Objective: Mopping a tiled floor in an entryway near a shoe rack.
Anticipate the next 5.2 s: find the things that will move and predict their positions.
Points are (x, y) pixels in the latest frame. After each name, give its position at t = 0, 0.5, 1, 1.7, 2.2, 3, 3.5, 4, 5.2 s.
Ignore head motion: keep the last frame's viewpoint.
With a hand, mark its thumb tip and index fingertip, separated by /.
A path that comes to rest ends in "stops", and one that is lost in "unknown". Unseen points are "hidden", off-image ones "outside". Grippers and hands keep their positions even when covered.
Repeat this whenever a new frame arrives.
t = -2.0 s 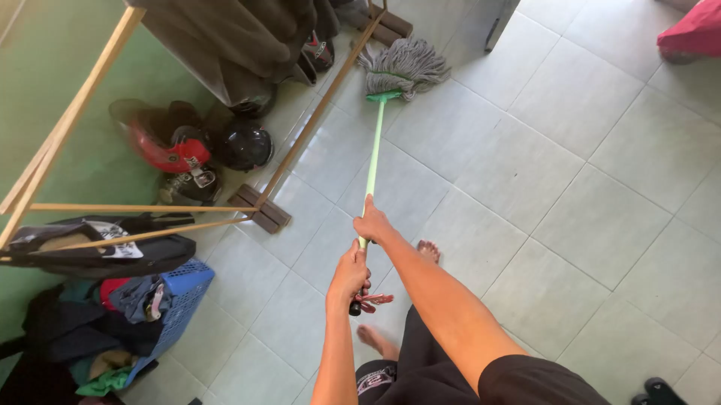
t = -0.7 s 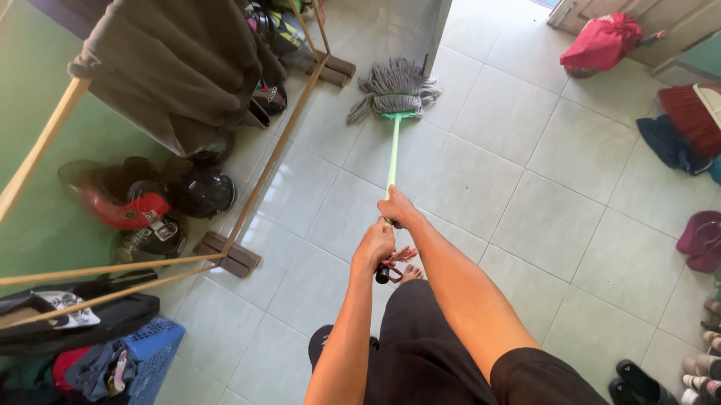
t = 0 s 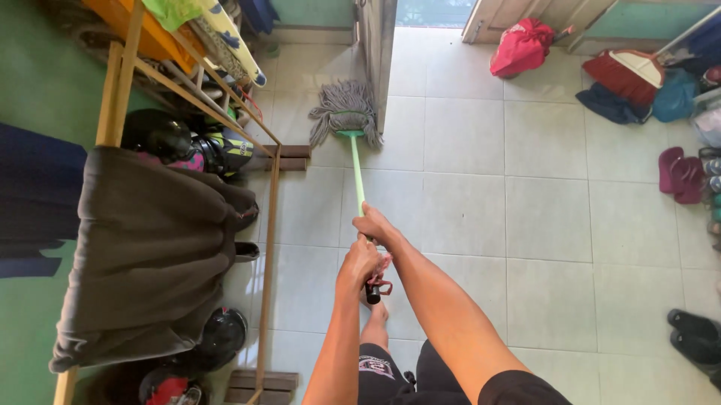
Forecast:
string mop with green handle: (354, 146) (385, 193) (476, 323) (487, 330) (499, 224) (483, 118) (477, 8) outside (513, 145)
left hand: (371, 248)/(374, 240) (421, 314)/(397, 301) outside outside (517, 334)/(501, 335) (510, 219)/(497, 211) (514, 97)/(499, 98) outside (521, 245)/(514, 241)
right hand: (358, 222)/(364, 203) (382, 265)/(392, 248) (452, 379)/(455, 363) (467, 365)/(466, 367) (495, 292)/(490, 290) (493, 189)/(484, 186) (487, 89)/(482, 87) (457, 7)/outside (495, 224)/(489, 214)

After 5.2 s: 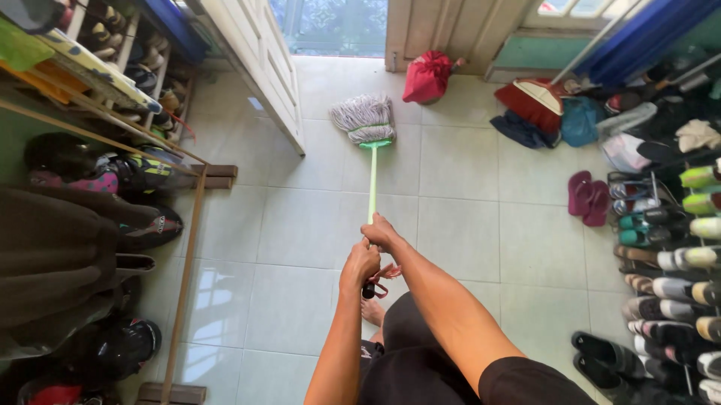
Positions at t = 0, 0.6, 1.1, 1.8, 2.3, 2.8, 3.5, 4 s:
string mop with green handle: (374, 158) (470, 221) (397, 260) (311, 317) (386, 230) (357, 175) (367, 74) (362, 65)
left hand: (373, 248)/(374, 245) (453, 329)/(450, 316) (391, 388)/(389, 372) outside (388, 344)/(389, 331) (364, 278)/(366, 267) (370, 162)/(370, 158) (372, 157)/(365, 151)
right hand: (366, 230)/(369, 221) (441, 296)/(450, 284) (382, 352)/(396, 321) (338, 395)/(342, 361) (382, 315)/(389, 301) (361, 250)/(374, 238) (370, 154)/(374, 153) (368, 139)/(373, 138)

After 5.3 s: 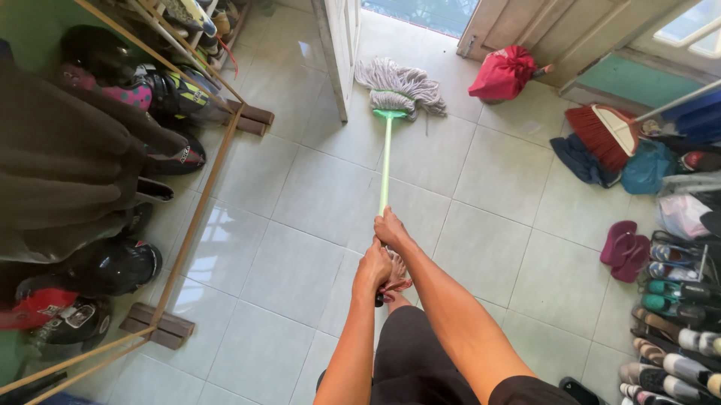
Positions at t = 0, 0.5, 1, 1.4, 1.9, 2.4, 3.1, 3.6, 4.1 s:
string mop with green handle: (389, 128) (412, 89) (452, 51) (459, 48) (454, 114) (477, 200) (276, 267) (250, 201) (259, 105)
left hand: (382, 247)/(380, 231) (392, 187)/(393, 185) (421, 150)/(420, 141) (412, 143)/(414, 139) (412, 220)/(412, 219) (446, 289)/(440, 281) (278, 363)/(290, 353) (258, 303)/(269, 296) (264, 177)/(274, 183)
right hand: (378, 216)/(384, 212) (391, 162)/(392, 167) (426, 126)/(425, 127) (418, 131)/(426, 130) (421, 183)/(424, 182) (446, 257)/(446, 255) (280, 319)/(284, 324) (268, 262)/(276, 259) (267, 163)/(279, 169)

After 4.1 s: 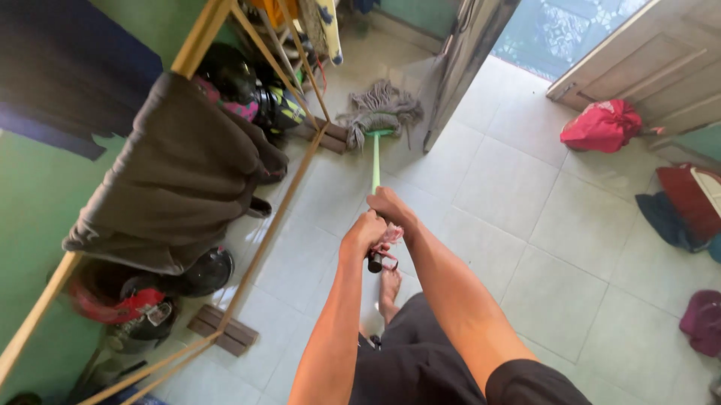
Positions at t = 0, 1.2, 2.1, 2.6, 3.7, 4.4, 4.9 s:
string mop with green handle: (376, 144) (372, 49) (412, 191) (454, 287) (699, 349) (704, 248) outside
left hand: (382, 219)/(387, 224) (359, 138)/(362, 134) (426, 306)/(406, 290) outside outside/(604, 404) (692, 352)/(673, 338) (707, 275)/(689, 260)
right hand: (369, 197)/(377, 203) (363, 131)/(372, 126) (400, 257)/(404, 246) (433, 336)/(433, 335) (610, 382)/(603, 375) (658, 312)/(645, 307) (675, 241)/(666, 236)

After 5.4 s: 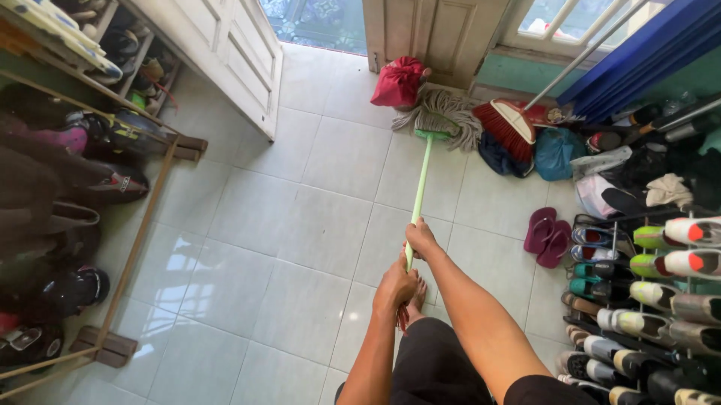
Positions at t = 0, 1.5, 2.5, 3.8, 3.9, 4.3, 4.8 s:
string mop with green handle: (427, 151) (433, 121) (390, 189) (417, 248) (421, 267) (490, 280) (545, 233)
left hand: (411, 271)/(401, 247) (421, 243)/(414, 226) (383, 306)/(380, 287) (377, 356)/(381, 346) (375, 368)/(380, 358) (436, 369)/(434, 357) (496, 327)/(495, 328)
right hand: (412, 226)/(420, 217) (419, 206)/(430, 196) (382, 268)/(395, 246) (383, 318)/(403, 298) (388, 325)/(404, 305) (444, 332)/(450, 318) (494, 293)/(496, 284)

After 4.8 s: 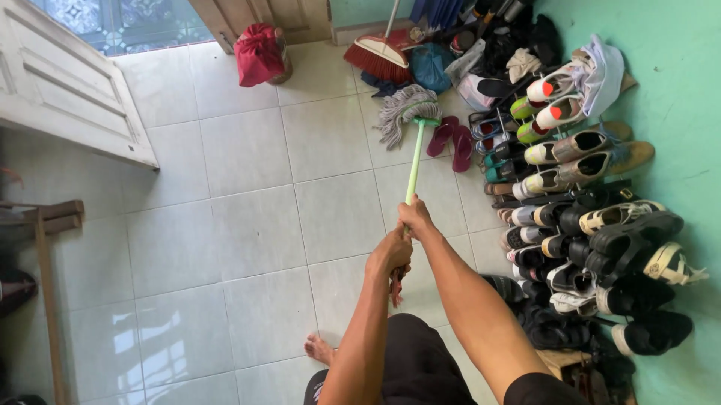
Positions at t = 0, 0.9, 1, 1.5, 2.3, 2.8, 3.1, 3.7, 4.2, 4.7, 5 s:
string mop with green handle: (419, 137) (236, 326) (213, 340) (181, 213) (97, 92) (67, 38) (69, 61) (156, 178) (123, 272) (126, 261) (142, 152)
left hand: (404, 237)/(407, 239) outside outside (232, 320)/(228, 300) (137, 199)/(148, 192) (96, 148)/(97, 134) (95, 170)/(98, 154) (176, 293)/(182, 279) (144, 404)/(160, 390) (154, 377)/(167, 362) (177, 268)/(181, 252)
right hand: (405, 210)/(407, 202) (261, 381)/(271, 354) (243, 389)/(251, 373) (243, 263)/(246, 263) (152, 176)/(167, 158) (127, 133)/(143, 123) (124, 150)/(141, 142) (199, 252)/(214, 228) (166, 350)/(182, 318) (177, 314)/(189, 307) (191, 231)/(200, 217)

